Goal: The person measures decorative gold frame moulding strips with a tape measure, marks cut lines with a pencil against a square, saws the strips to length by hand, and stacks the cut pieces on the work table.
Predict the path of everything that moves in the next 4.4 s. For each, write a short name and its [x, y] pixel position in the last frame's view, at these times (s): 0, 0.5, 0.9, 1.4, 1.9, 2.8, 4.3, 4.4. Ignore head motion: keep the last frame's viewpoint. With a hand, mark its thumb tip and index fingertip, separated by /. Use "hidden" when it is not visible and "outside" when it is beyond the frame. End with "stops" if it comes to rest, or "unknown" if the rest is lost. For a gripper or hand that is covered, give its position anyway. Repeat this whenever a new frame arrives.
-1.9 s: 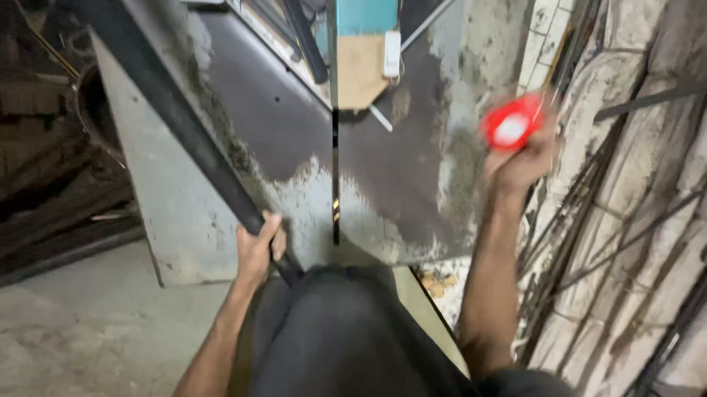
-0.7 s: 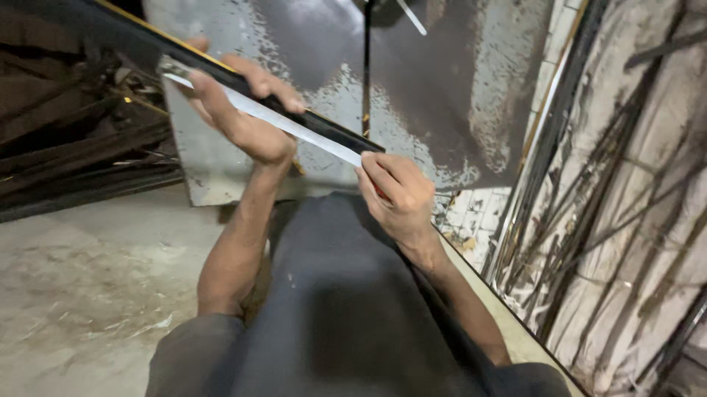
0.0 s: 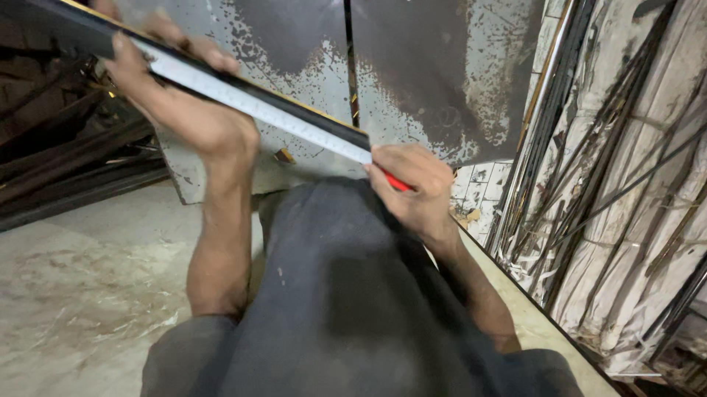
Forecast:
long gold and black moulding strip: [182, 63] [182, 81] [182, 91] [173, 99] [177, 105] [177, 102] [146, 35] [140, 31]
red tape measure: [398, 181] [391, 188] [389, 194] [390, 183] [397, 187] [393, 181] [315, 200] [314, 203]
left hand: [119, 58]/[126, 16] [167, 93]/[193, 59] [183, 95]/[167, 59] [183, 107]/[190, 83] [182, 112]/[197, 87] [186, 112]/[174, 77] [262, 141]/[270, 138] [261, 143]/[268, 139]
right hand: [368, 164]/[375, 151] [363, 167]/[367, 155] [361, 172]/[365, 160] [359, 177]/[357, 160] stops

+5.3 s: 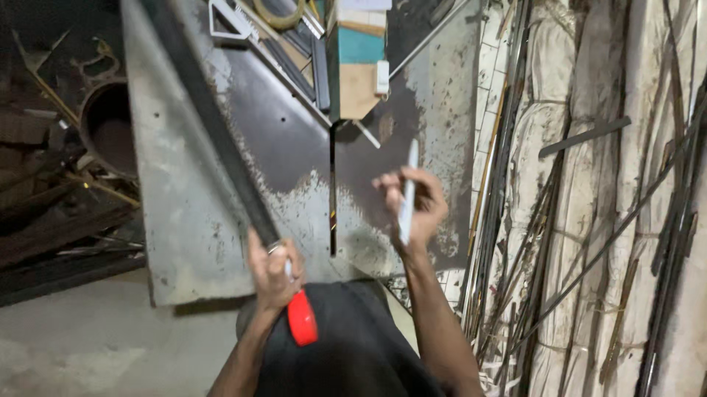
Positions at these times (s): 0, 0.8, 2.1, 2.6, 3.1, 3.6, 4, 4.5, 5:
long gold and black moulding strip: [215, 130] [316, 223] [317, 228] [193, 207] [161, 228] [140, 181] [369, 182] [365, 207] [347, 177]
red tape measure: [302, 318] [326, 381] [330, 377] [306, 348] [296, 246] [269, 244] stops
light grey pen: [408, 193] [391, 348] [394, 342] [362, 343] [311, 254] [250, 205] [267, 209] stops
left hand: [283, 245]/[276, 228] [332, 301]/[318, 279] [336, 294]/[316, 277] [256, 256]/[201, 229] [189, 226]/[142, 208] [201, 235]/[183, 217] [254, 268]/[253, 248] [305, 164]/[288, 147] [308, 129]/[272, 83]
right hand: [400, 184]/[403, 172] [364, 329]/[354, 317] [367, 323]/[356, 312] [315, 385]/[334, 319] [290, 251]/[307, 234] [265, 222]/[260, 215] [373, 207]/[390, 193] [383, 230]/[389, 211] [363, 212]/[370, 195]

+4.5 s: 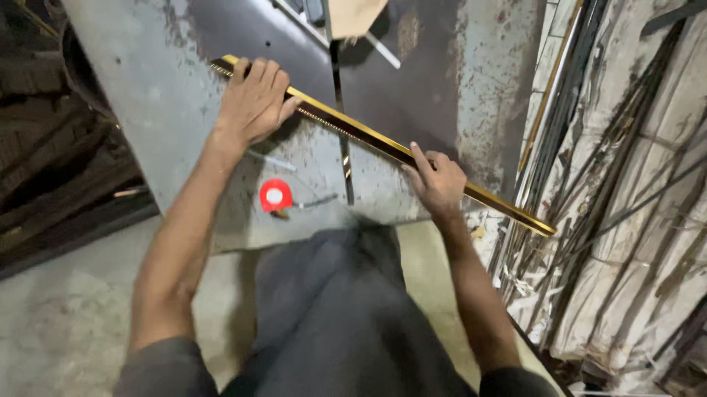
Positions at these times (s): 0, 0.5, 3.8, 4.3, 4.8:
long gold and black moulding strip: [381, 143] [359, 105] [354, 112] [341, 103] [342, 106]
left hand: [302, 96]/[278, 77] [300, 46]/outside unknown
right hand: [405, 167]/[412, 145] [383, 143]/[390, 124] [380, 143]/[390, 124] [382, 144]/[391, 125] [380, 142]/[394, 133]

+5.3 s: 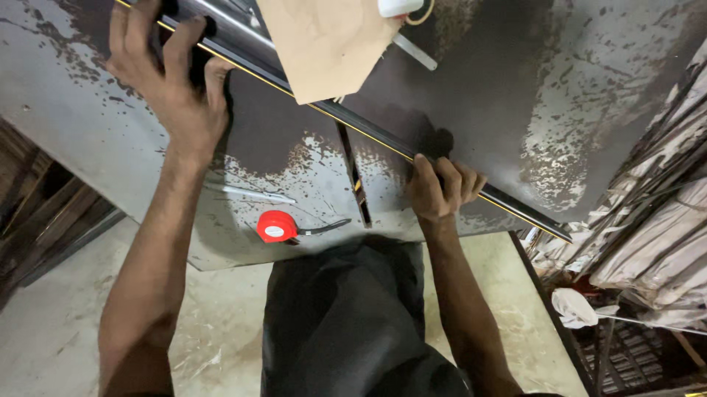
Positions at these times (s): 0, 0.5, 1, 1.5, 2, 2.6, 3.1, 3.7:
long gold and black moulding strip: [342, 115] [356, 110] [366, 108] [364, 102] [373, 94] [366, 88] [374, 119] [368, 125]
left hand: [226, 59]/[195, 27] [236, 48]/[195, 4] [256, 45]/outside [266, 41]/outside [269, 23]/outside [269, 34]/outside [271, 69]/outside [237, 69]/[127, 12]
right hand: [423, 157]/[417, 158] [412, 150]/[425, 139] [423, 145]/[435, 134] [426, 142]/[440, 132] [432, 128]/[446, 124] [443, 154]/[470, 140] [486, 179]/[488, 189] [484, 190]/[488, 193]

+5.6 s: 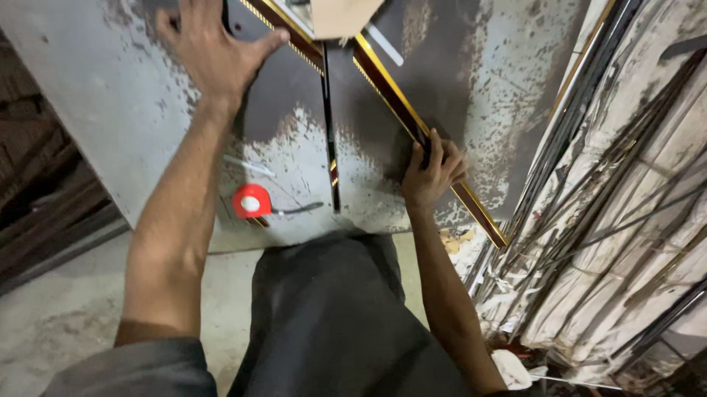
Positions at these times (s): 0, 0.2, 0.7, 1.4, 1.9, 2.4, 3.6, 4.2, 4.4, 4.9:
long gold and black moulding strip: [423, 138] [422, 174] [413, 214] [405, 209] [402, 234] [388, 235] [393, 229] [394, 238] [397, 234] [392, 207]
short gold and black moulding piece: [285, 31] [280, 79] [294, 153] [283, 144] [288, 176] [284, 188] [277, 171] [279, 180] [281, 174] [266, 134]
left hand: [301, 44]/outside [298, 95]/[224, 24] [296, 166]/[253, 125] [298, 157]/[246, 116] [295, 190]/[247, 152] [285, 199]/[249, 171] [286, 186]/[240, 147] [293, 194]/[246, 159] [292, 189]/[246, 152] [285, 153]/[237, 106]
right hand: [416, 143]/[435, 131] [412, 176]/[429, 165] [404, 218]/[420, 210] [395, 211]/[410, 204] [392, 236]/[407, 231] [382, 242]/[395, 236] [383, 231]/[396, 224] [384, 238]/[397, 233] [386, 233]/[400, 227] [381, 209]/[396, 201]

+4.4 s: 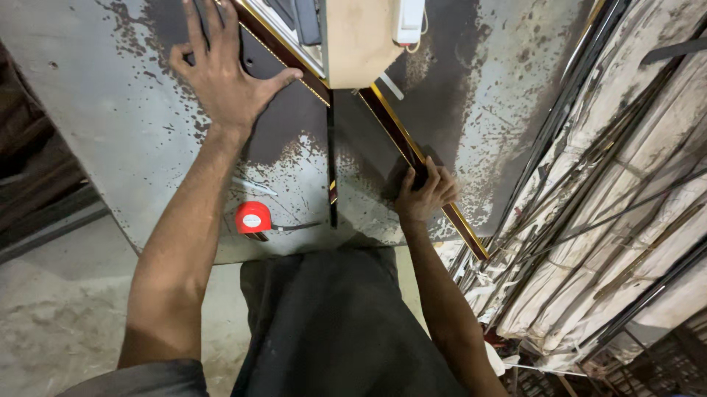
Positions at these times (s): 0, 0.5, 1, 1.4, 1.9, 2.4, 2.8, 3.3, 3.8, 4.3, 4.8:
long gold and black moulding strip: [422, 171] [421, 129] [424, 160] [422, 185] [428, 187] stops
short gold and black moulding piece: [276, 47] outside [272, 32] [261, 122] [202, 268] [257, 242] [280, 280] outside outside outside outside
red tape measure: [253, 217] [253, 217] [253, 217] [253, 217] [251, 211] [341, 258] [318, 301] [339, 369] [334, 393] [333, 393] outside
left hand: [291, 78]/outside [283, 10]/outside [297, 58]/outside [245, 135]/[234, 128] [137, 243]/[153, 236] [277, 245]/[277, 236] [301, 289]/[289, 280] outside/[113, 385] outside outside outside
right hand: [411, 167]/[431, 158] [409, 129]/[431, 117] [410, 156]/[430, 145] [387, 196]/[410, 188] [248, 217]/[235, 207] [321, 273]/[331, 251] [312, 305]/[310, 297] [306, 369]/[302, 358] [301, 391]/[293, 382] [300, 391]/[292, 383] outside

